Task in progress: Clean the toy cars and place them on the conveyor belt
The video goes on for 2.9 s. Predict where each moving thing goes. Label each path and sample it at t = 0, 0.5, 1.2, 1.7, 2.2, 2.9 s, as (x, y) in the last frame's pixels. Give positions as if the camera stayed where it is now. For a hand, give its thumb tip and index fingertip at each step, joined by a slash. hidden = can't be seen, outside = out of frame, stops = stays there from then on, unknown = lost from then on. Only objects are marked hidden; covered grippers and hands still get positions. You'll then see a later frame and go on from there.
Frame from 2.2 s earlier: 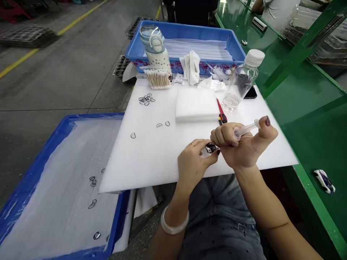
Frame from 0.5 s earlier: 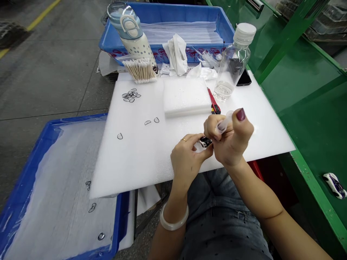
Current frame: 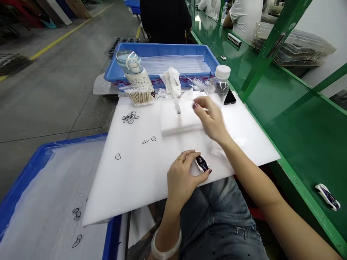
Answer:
black and yellow tweezers: hidden (208, 126) (220, 123) (228, 116) (223, 148) (250, 119)
right hand: (192, 104)/(191, 105) (211, 130)/(212, 131) (231, 126)/(230, 127) (217, 120)/(214, 120) (209, 155)/(206, 154) (262, 131)/(259, 133)

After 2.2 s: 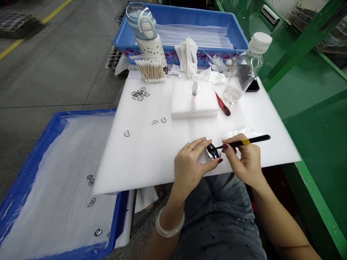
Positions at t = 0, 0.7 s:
black and yellow tweezers: (244, 142) (280, 113)
right hand: (225, 147)/(222, 145) (292, 129)/(288, 131)

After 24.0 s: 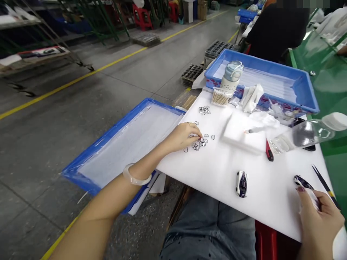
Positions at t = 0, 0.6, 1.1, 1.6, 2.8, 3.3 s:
black and white toy car: (306, 189) (313, 192) stops
white wiping tissue: (337, 238) outside (336, 125) (318, 158) (339, 162) (343, 132)
clear plastic bottle with white cap: (306, 134) (306, 134) (306, 141) (339, 139) (333, 144) (313, 146)
left hand: (198, 138)/(202, 139) (212, 161)/(213, 159) (203, 176)/(205, 172) (220, 170)/(223, 171) unknown
right hand: (298, 189)/(304, 192) outside (320, 128)/(337, 117) outside outside (341, 133)/outside

